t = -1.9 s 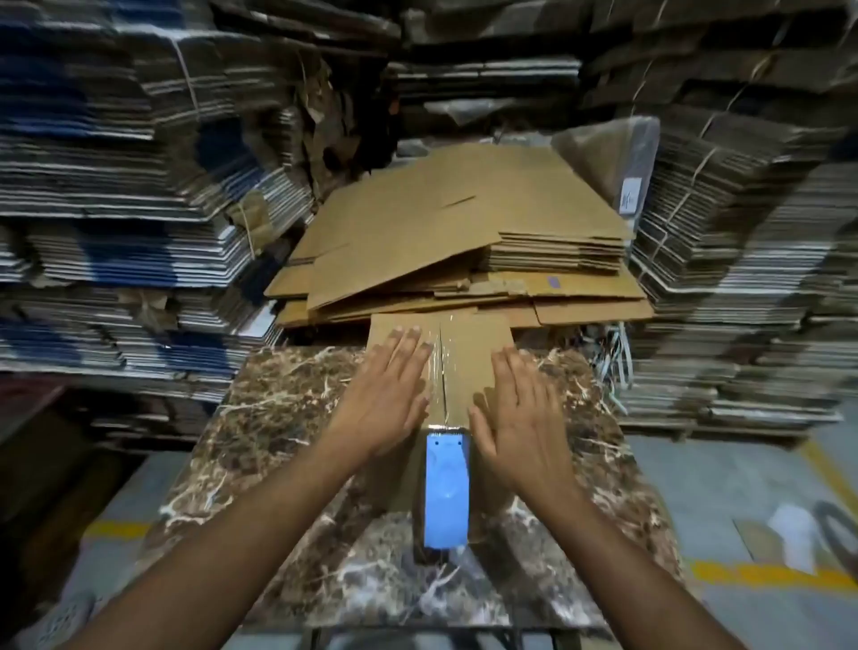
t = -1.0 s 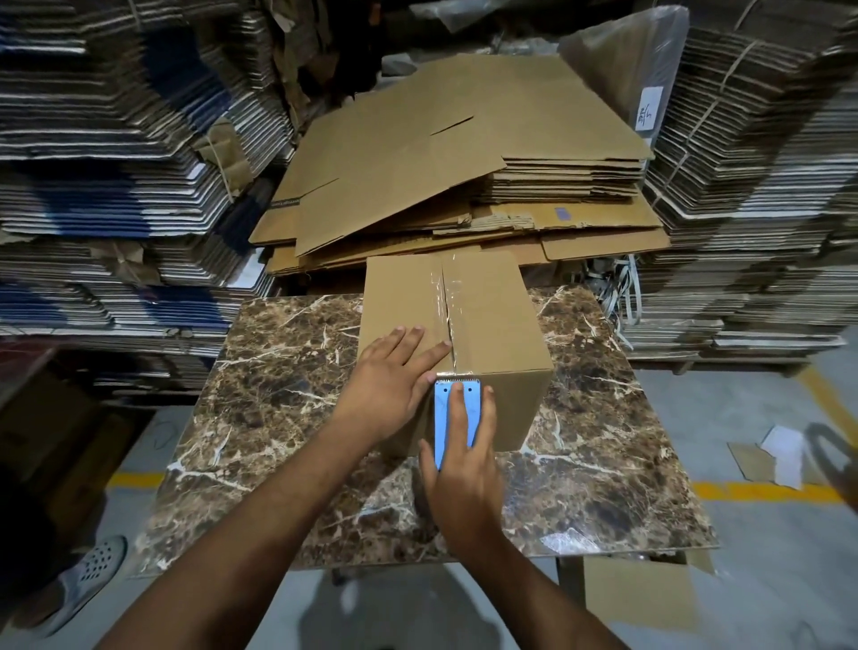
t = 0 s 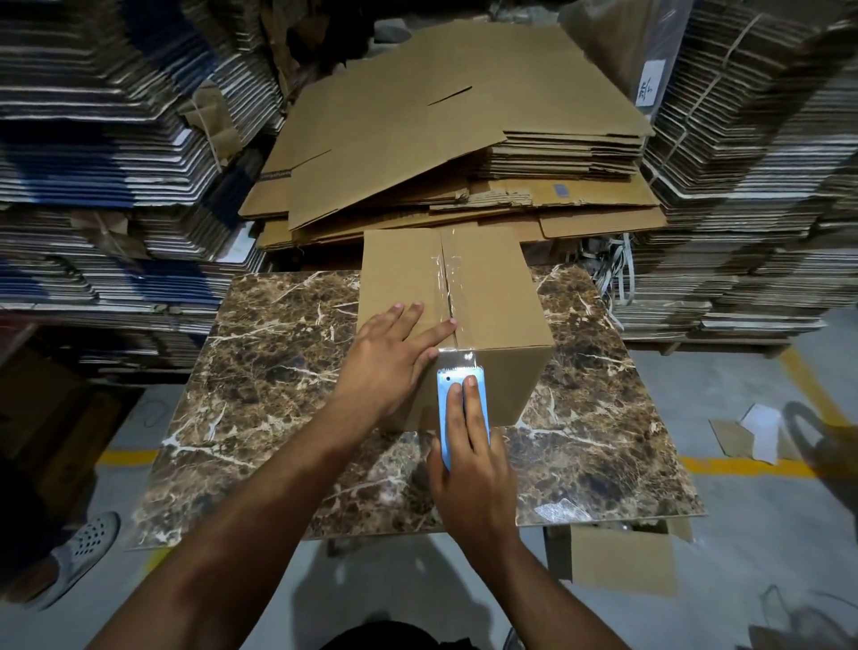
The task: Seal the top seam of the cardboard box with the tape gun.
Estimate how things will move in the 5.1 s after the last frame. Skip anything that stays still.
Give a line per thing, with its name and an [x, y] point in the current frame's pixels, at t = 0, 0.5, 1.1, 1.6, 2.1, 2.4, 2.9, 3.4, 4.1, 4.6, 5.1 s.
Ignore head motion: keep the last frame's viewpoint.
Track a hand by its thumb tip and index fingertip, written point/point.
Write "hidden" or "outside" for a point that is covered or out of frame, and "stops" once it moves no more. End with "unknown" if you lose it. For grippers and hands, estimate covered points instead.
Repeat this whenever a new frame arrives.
blue tape gun with clear tape roll: [461, 429] [462, 436] [462, 445] [463, 466] [459, 463] [454, 452] [463, 443] [466, 437] [463, 462] [484, 462] [486, 458]
left hand: [432, 346]/[450, 315] [433, 344]/[450, 315] [434, 344]/[451, 313] [435, 347]/[452, 316] [459, 371]/[455, 316] [454, 366]/[451, 317] [454, 360]/[449, 314] [453, 361]/[448, 315] [456, 356]/[450, 310] [465, 354]/[444, 315] [464, 372]/[437, 315]
right hand: [442, 443]/[462, 386] [444, 446]/[459, 399] [442, 453]/[460, 408] [442, 477]/[463, 426] [455, 481]/[469, 416] [456, 463]/[463, 401] [478, 449]/[466, 394] [470, 438]/[465, 386] [460, 454]/[452, 418] [483, 466]/[482, 420] [481, 464]/[485, 416]

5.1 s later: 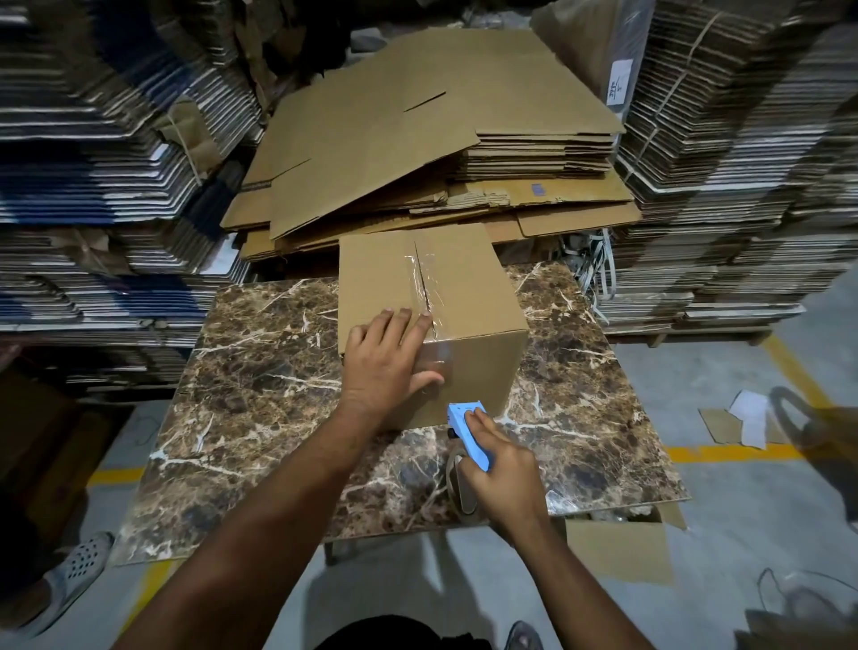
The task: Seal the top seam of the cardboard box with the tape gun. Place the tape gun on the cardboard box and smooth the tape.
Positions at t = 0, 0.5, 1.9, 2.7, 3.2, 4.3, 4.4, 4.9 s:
blue tape gun with clear tape roll: [468, 453] [472, 454] [409, 391] [421, 288] stops
left hand: [444, 370]/[416, 316] [442, 369]/[419, 318] [417, 415]/[402, 363] [417, 338]/[392, 247] [405, 334]/[396, 290] [412, 338]/[413, 324] stops
right hand: [464, 459]/[467, 412] [468, 461]/[470, 413] [389, 425]/[431, 331] [439, 343]/[432, 301] [433, 352]/[428, 288] [435, 350]/[447, 312] [427, 340]/[438, 311] [434, 328]/[439, 313]

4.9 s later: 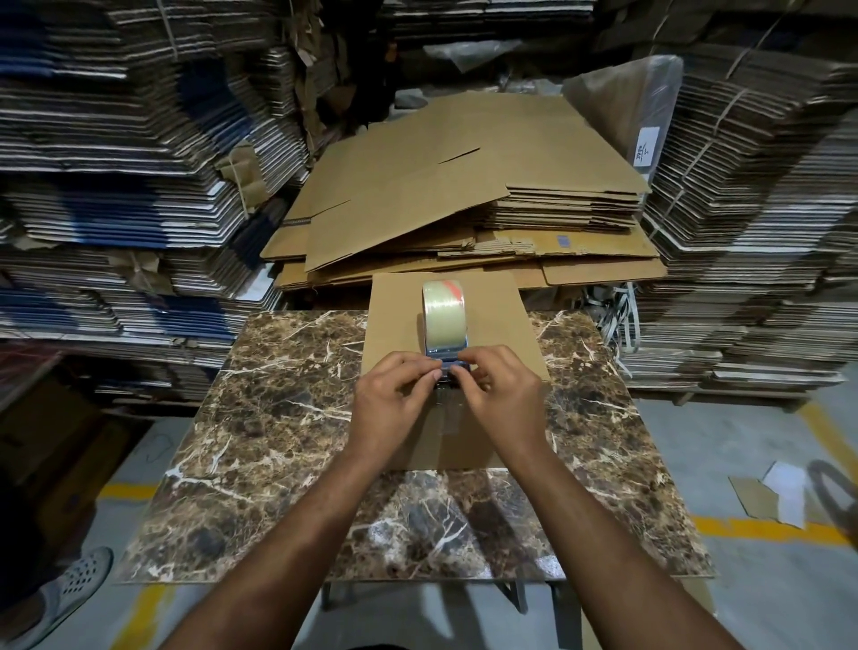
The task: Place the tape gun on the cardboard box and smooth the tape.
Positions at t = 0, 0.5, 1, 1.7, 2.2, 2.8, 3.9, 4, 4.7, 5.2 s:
left hand: [434, 375]/[436, 362] [434, 375]/[436, 364] [433, 383]/[438, 369] [443, 394]/[444, 375] [447, 396]/[447, 378] [433, 402]/[443, 400] [446, 393]/[440, 368] [446, 394]/[430, 354] [447, 402]/[448, 396] [448, 404]/[448, 404]
right hand: [455, 369]/[461, 355] [467, 370]/[467, 368] [458, 377]/[464, 343] [468, 382]/[468, 379] [466, 381]/[471, 383] [468, 402]/[476, 399] [481, 393]/[489, 357] [483, 390]/[482, 373] [484, 394]/[479, 398] [486, 394]/[487, 393]

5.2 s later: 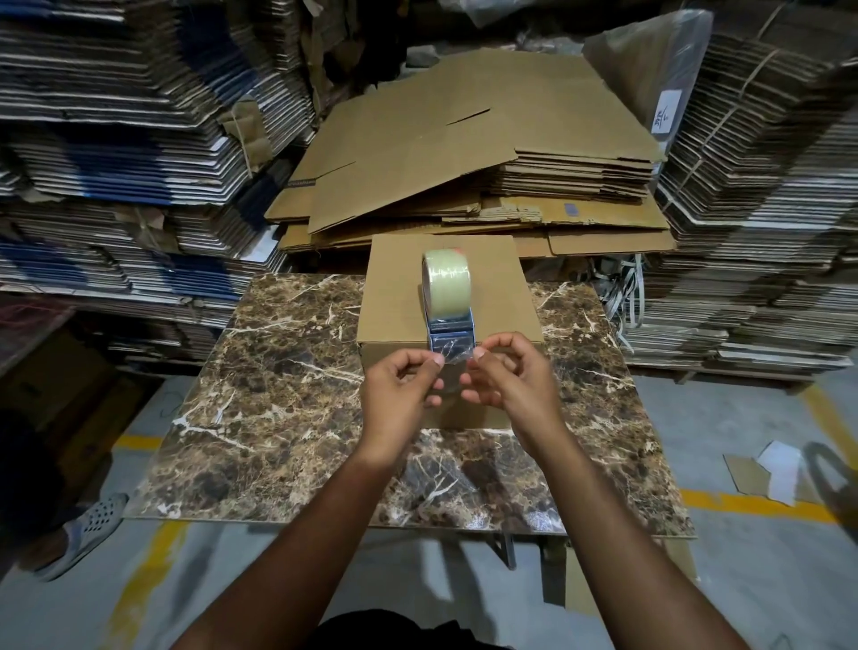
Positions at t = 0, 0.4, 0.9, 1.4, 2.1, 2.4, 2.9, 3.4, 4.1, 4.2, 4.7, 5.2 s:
blue tape gun with clear tape roll: [448, 302] [448, 303] [449, 303] [452, 306] [452, 308] [452, 306] [454, 308] [453, 317] [270, 368] [268, 368] [283, 355] [278, 361]
left hand: [439, 361]/[440, 361] [444, 364]/[443, 363] [448, 360]/[409, 354] [469, 360]/[435, 350] [462, 369]/[435, 355] [462, 372]/[435, 355] [429, 368]/[431, 361] [446, 362]/[427, 338] [254, 396]/[267, 397] [252, 395]/[262, 394] [273, 377]/[278, 378] [263, 389]/[270, 379]
right hand: [477, 352]/[479, 352] [472, 358]/[472, 362] [470, 361]/[475, 361] [475, 364]/[508, 343] [477, 367]/[489, 343] [469, 364]/[489, 333] [507, 336]/[497, 336] [467, 347]/[474, 292] [278, 392]/[289, 360] [275, 388]/[282, 363] [279, 390]/[293, 362] [275, 404]/[279, 373]

